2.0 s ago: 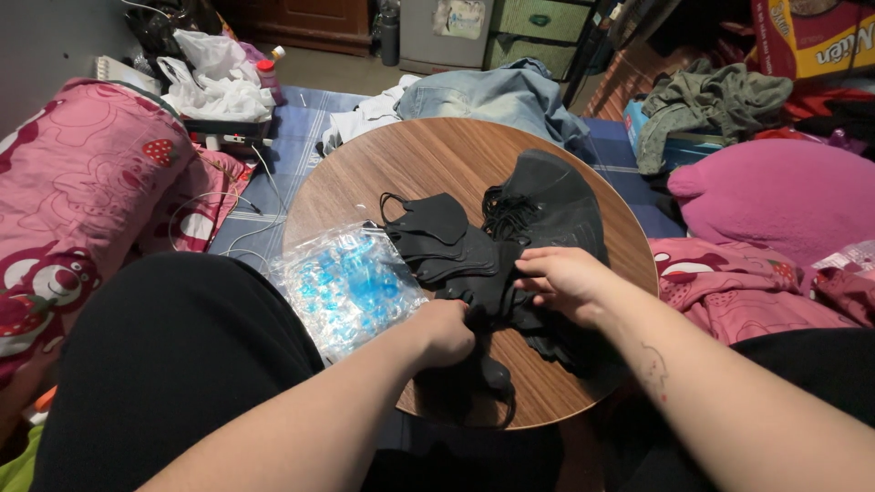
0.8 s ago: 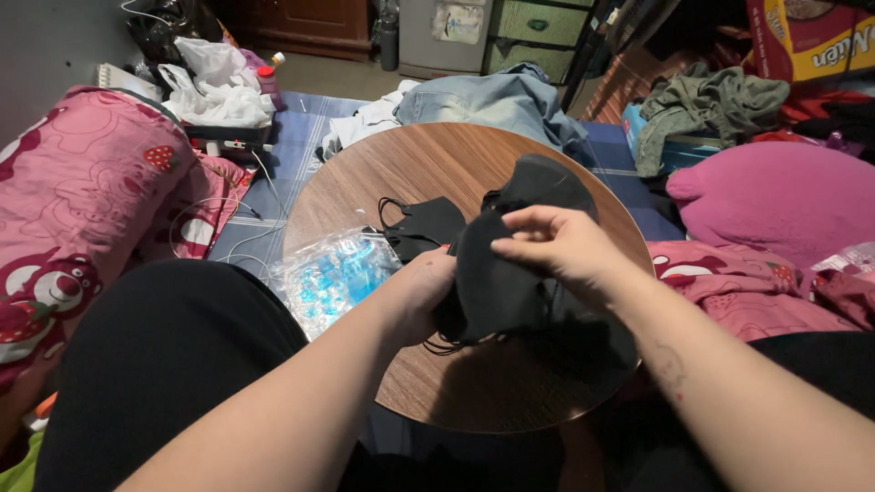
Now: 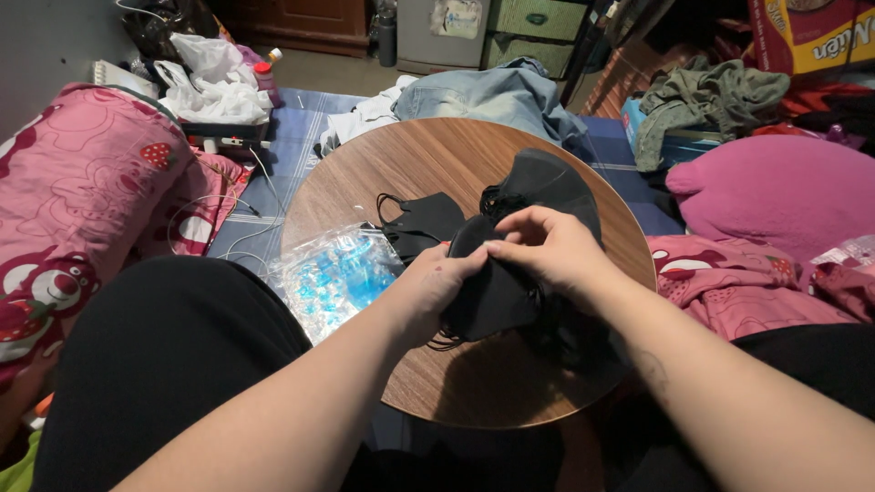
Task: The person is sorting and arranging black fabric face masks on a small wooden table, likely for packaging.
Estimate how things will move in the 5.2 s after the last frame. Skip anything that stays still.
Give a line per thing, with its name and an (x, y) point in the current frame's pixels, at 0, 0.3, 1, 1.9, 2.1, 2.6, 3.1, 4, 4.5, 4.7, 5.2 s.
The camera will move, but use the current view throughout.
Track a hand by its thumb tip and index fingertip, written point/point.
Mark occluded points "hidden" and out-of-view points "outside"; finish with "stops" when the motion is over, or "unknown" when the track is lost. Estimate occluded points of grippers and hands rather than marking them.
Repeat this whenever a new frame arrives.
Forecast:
stack of black face masks: (484, 284) (479, 281) (463, 354) (463, 358) (463, 357) (473, 303) (451, 296) (485, 289) (474, 279) (480, 285) (461, 354)
black face mask: hidden hidden hidden (505, 280) (509, 283) (551, 221) (492, 278) (494, 289) hidden hidden hidden
left hand: (510, 237)/(495, 259) (486, 231)/(478, 249) (461, 328)/(462, 303) (465, 333)/(457, 307) (468, 334)/(460, 308) (487, 270)/(473, 275) (496, 242)/(487, 255) (513, 253)/(494, 267) (462, 239)/(455, 244) (473, 266)/(463, 265) (457, 328)/(461, 314)
right hand: (486, 253)/(498, 229) (491, 252)/(502, 249) (532, 269)/(544, 259) (507, 261)/(525, 238) (499, 276)/(503, 255) (573, 194)/(593, 194) (491, 244)/(494, 228) (487, 252)/(499, 238) (505, 244)/(513, 250) (516, 243)/(524, 249) (525, 272)/(541, 266)

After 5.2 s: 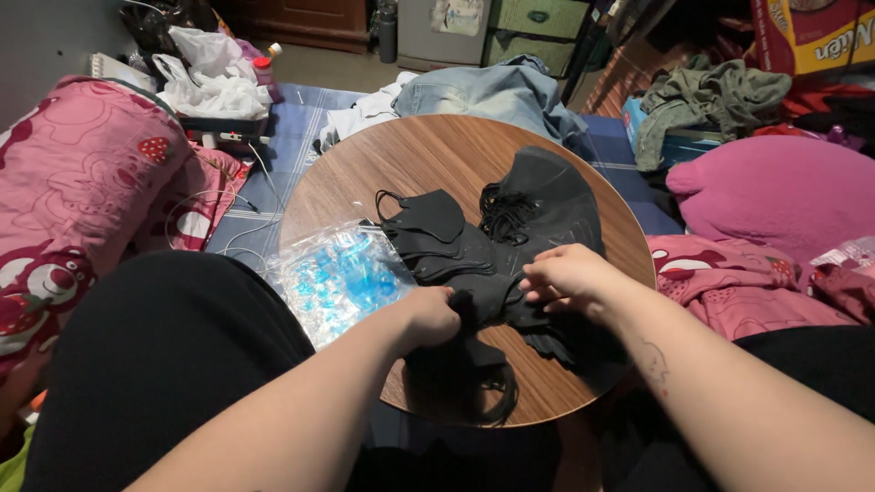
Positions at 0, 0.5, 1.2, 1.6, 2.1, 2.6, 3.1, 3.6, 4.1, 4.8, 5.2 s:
stack of black face masks: (459, 350) (459, 351) (467, 292) (444, 272) (481, 273) (482, 280) (468, 271) (473, 272) (474, 280) (475, 330) (478, 335)
black face mask: hidden (505, 278) (539, 235) (493, 265) (486, 272) hidden hidden hidden hidden hidden hidden
left hand: (455, 324)/(460, 311) (450, 326)/(456, 302) (487, 264)/(474, 265) (488, 245)/(478, 246) (440, 185)/(496, 242) (507, 230)/(491, 246) (470, 228)/(460, 243) (479, 229)/(459, 240) (486, 240)/(464, 248) (488, 287)/(472, 295) (493, 293)/(479, 300)
right hand: (524, 268)/(540, 263) (507, 263)/(521, 247) (565, 212)/(581, 200) (494, 235)/(504, 207) (489, 241)/(499, 220) (482, 237)/(491, 226) (523, 234)/(527, 245) (534, 270)/(532, 269) (532, 263)/(529, 262) (532, 257)/(530, 254) (529, 253)/(528, 251)

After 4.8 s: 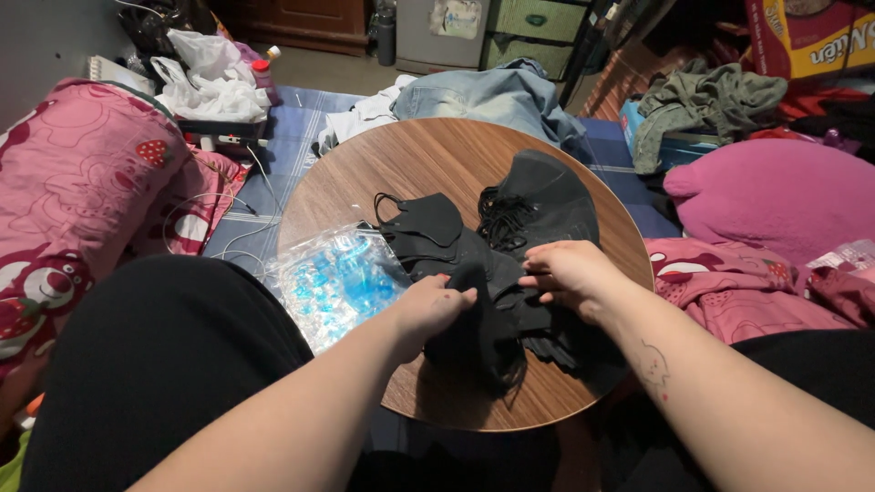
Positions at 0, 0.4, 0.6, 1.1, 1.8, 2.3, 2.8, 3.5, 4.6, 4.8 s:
stack of black face masks: (473, 333) (477, 339) (477, 338) (468, 308) (449, 287) (488, 286) (472, 272) (467, 279) (495, 268) (491, 276)
left hand: (486, 291)/(471, 299) (492, 297)/(477, 304) (492, 299)/(478, 304) (498, 274)/(474, 276) (492, 231)/(486, 247) (473, 212)/(493, 250) (482, 216)/(469, 229) (473, 224)/(467, 258) (399, 305)/(370, 277) (403, 314)/(371, 267)
right hand: (530, 261)/(529, 257) (528, 256)/(526, 255) (521, 257)/(521, 255) (528, 246)/(536, 243) (497, 240)/(505, 215) (489, 247)/(499, 228) (477, 342)/(478, 188) (483, 328)/(471, 201) (510, 234)/(510, 254) (506, 242)/(509, 262)

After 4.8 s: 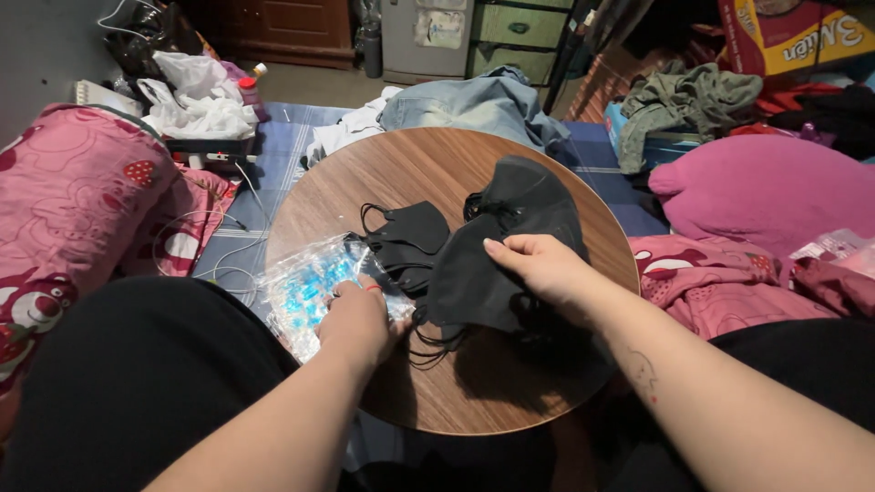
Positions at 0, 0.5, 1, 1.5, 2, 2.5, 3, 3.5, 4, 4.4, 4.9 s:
stack of black face masks: (476, 280) (479, 319) (402, 389) (406, 407) (410, 375) (479, 230) (501, 280) (504, 299) (486, 275) (477, 302) (478, 304)
clear plastic bag with blue print: (323, 290) (322, 289) (328, 300) (198, 180) (243, 170) (397, 213) (399, 256) (406, 260) (405, 225) (429, 237) (426, 233)
left hand: (393, 322)/(360, 276) (390, 289)/(363, 300) (362, 260)/(358, 269) (150, 155)/(181, 180) (216, 147)/(254, 148) (374, 188)/(391, 181) (406, 207)/(415, 213) (391, 218)/(415, 223) (412, 206)/(407, 224) (429, 228)/(429, 263) (428, 227)/(428, 269)
right hand: (489, 246)/(493, 266) (475, 284)/(481, 300) (386, 359)/(392, 340) (385, 371)/(400, 363) (395, 328)/(402, 330) (495, 202)/(464, 216) (493, 236)/(491, 245) (490, 257)/(493, 265) (472, 225)/(485, 247) (463, 256)/(478, 274) (465, 255)/(479, 274)

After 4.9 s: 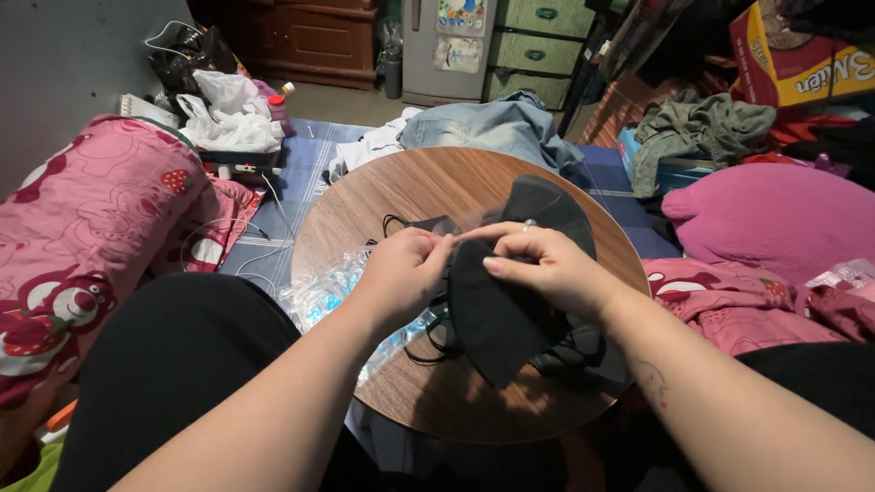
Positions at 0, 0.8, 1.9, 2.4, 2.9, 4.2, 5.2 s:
stack of black face masks: (498, 312) (498, 322) (502, 250) (495, 247) (499, 270) (496, 264) (504, 311)
clear plastic bag with blue print: (468, 235) (473, 236) (477, 241) (476, 236) (478, 247) (491, 264) (510, 311)
left hand: (451, 238)/(450, 277) (457, 231)/(449, 272) (473, 236)/(471, 254) (460, 220)/(472, 231) (458, 233)/(471, 238) (494, 243)/(494, 266) (481, 294)/(459, 299)
right hand: (486, 265)/(498, 283) (479, 287)/(496, 293) (506, 228)/(489, 252) (506, 234)/(499, 255) (497, 247)/(509, 262) (501, 209)/(486, 246) (537, 242)/(538, 241)

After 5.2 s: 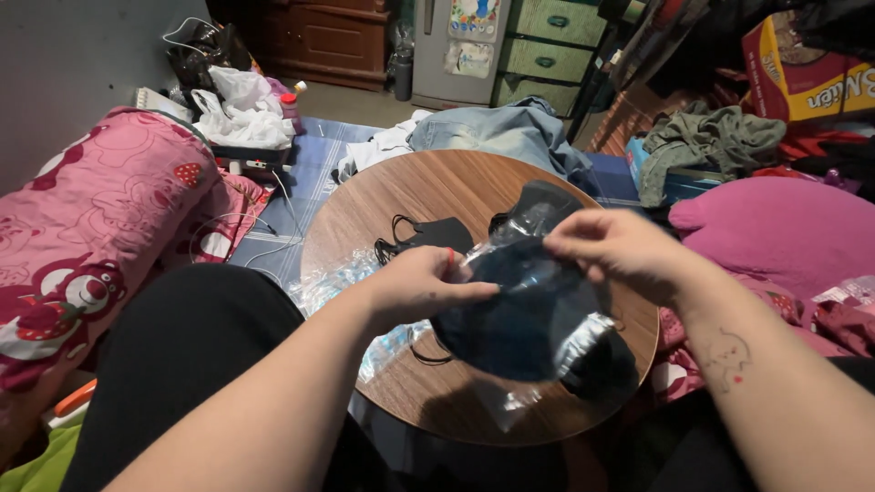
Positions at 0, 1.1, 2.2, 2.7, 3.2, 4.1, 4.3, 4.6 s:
stack of black face masks: (514, 312) (476, 226) hidden hidden hidden hidden hidden hidden
clear plastic bag with blue print: (520, 312) (476, 226) hidden hidden hidden hidden hidden hidden
left hand: (491, 294)/(469, 299) (474, 213)/(467, 214) (473, 285)/(480, 297) (476, 297)/(479, 312) (477, 297)/(478, 312) (480, 301)/(474, 318) stops
right hand: (549, 245)/(550, 244) (529, 214)/(514, 226) unknown

